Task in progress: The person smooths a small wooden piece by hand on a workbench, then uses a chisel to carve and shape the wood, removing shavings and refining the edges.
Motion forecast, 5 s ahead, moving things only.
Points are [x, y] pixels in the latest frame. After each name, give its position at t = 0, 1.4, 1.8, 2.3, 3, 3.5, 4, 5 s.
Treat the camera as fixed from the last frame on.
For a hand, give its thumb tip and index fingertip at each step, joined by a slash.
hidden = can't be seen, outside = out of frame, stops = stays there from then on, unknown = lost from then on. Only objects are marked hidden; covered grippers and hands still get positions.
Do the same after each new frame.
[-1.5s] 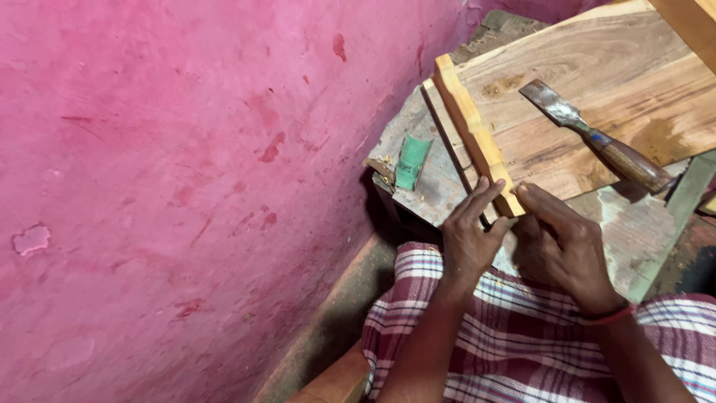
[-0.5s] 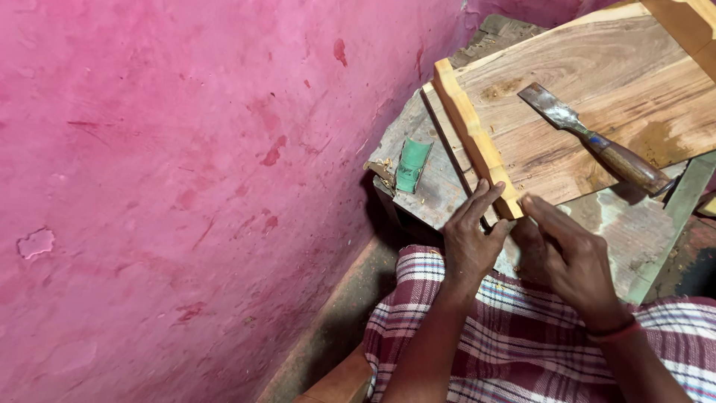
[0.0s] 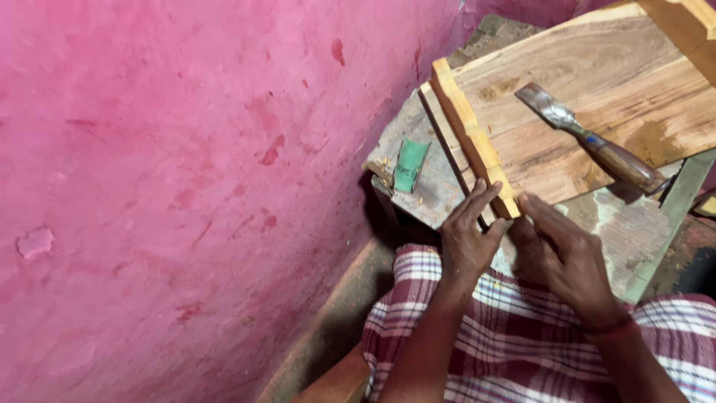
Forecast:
right hand: [537, 232]/[525, 200] [522, 232]/[520, 199] [529, 235]/[517, 199] [547, 241]/[526, 201] [544, 236]/[527, 201] [547, 240]/[527, 201] [522, 227]/[521, 197] [528, 233]/[522, 197]

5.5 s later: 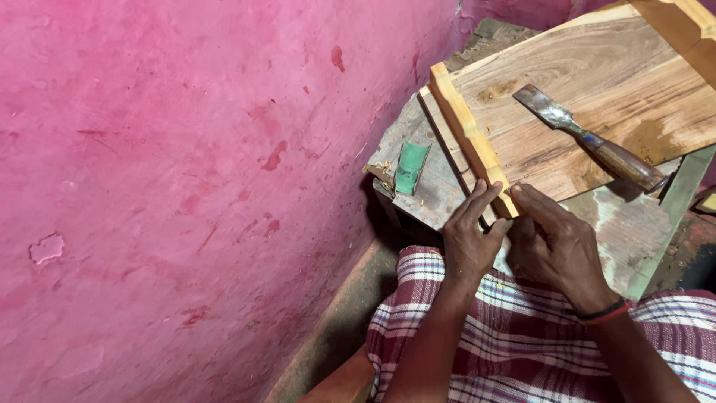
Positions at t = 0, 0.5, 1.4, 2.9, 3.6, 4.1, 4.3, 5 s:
small folded brown sandpaper: [518, 199] [527, 217] [518, 201] [523, 215] [520, 214] [524, 222] [519, 211] [518, 209]
right hand: [525, 229]/[520, 195] [524, 237]/[522, 201] [529, 230]/[520, 197] [535, 235]/[519, 201] [536, 239]/[517, 207] [525, 238]/[519, 204] [532, 239]/[523, 205] [530, 241]/[520, 206]

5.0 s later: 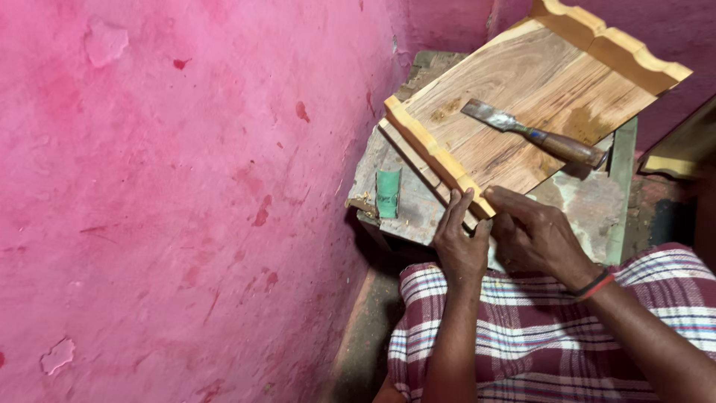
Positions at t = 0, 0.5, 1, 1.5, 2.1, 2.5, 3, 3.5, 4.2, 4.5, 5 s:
small folded brown sandpaper: [492, 200] [497, 208] [503, 209] [494, 195] [505, 206] [529, 170] [530, 168] [528, 169] [521, 178] stops
left hand: [486, 220]/[469, 189] [485, 221]/[468, 189] [484, 220]/[467, 190] [488, 218]/[467, 187] [487, 214]/[468, 183] [496, 214]/[468, 183] [474, 183]/[460, 188] [494, 196]/[462, 190] [502, 206]/[472, 195] [500, 192]/[474, 190] [468, 164]/[436, 161]
right hand: [511, 227]/[492, 197] [507, 225]/[493, 199] [508, 228]/[497, 199] [521, 223]/[496, 195] [529, 228]/[500, 195] [537, 181]/[529, 158] [536, 173]/[525, 152] [536, 173]/[522, 157] [529, 181]/[514, 167] stops

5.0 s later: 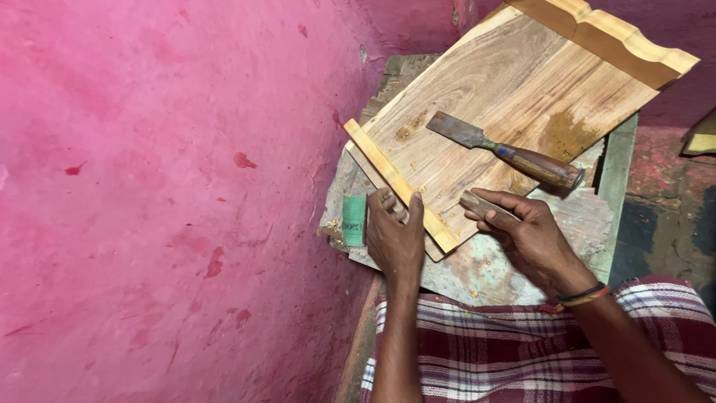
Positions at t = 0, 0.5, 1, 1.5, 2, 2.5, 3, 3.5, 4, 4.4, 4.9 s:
small folded brown sandpaper: [480, 206] [468, 208] [455, 224] [456, 226] [452, 220] [458, 228] [446, 218] [448, 231] [434, 216] [437, 222] [449, 227]
left hand: [418, 195]/[390, 193] [399, 180]/[388, 182] [394, 175]/[384, 177] [401, 176]/[384, 181] stops
right hand: [488, 210]/[474, 193] [470, 218]/[463, 200] [477, 241]/[447, 218] [476, 239]/[448, 214] [481, 242]/[455, 214] [471, 242]/[451, 217] [475, 243]/[453, 214] [453, 246]/[444, 214] [454, 250]/[442, 221] stops

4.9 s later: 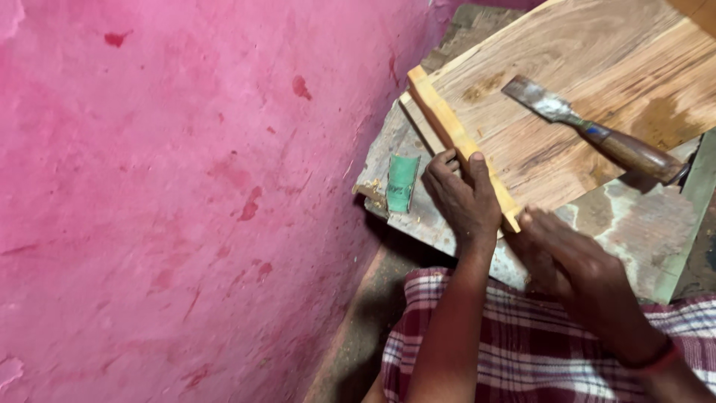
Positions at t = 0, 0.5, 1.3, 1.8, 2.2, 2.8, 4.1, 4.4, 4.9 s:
small folded brown sandpaper: [525, 223] [511, 208] [520, 225] [512, 210] [508, 208] [521, 225] [526, 226] [519, 214] [530, 230]
right hand: [528, 249]/[523, 212] [528, 253]/[518, 214] [529, 250]/[520, 210] [535, 247]/[513, 210] [528, 247]/[518, 215] [529, 252]/[521, 218] [559, 256]/[529, 218] [545, 246]/[527, 216] [545, 245]/[526, 214]

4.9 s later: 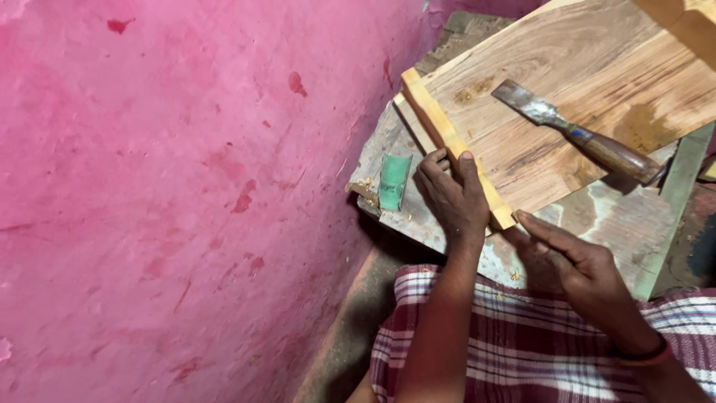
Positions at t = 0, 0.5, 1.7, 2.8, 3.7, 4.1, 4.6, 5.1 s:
small folded brown sandpaper: [524, 225] [504, 206] [507, 210] [511, 207] [548, 178] [535, 200] [515, 218] [511, 214]
right hand: [538, 240]/[520, 210] [542, 247]/[508, 203] [531, 238]/[510, 203] [522, 228]/[509, 197] [552, 198]/[547, 167] [543, 224]/[535, 190] [545, 250]/[516, 208] [532, 242]/[512, 208]

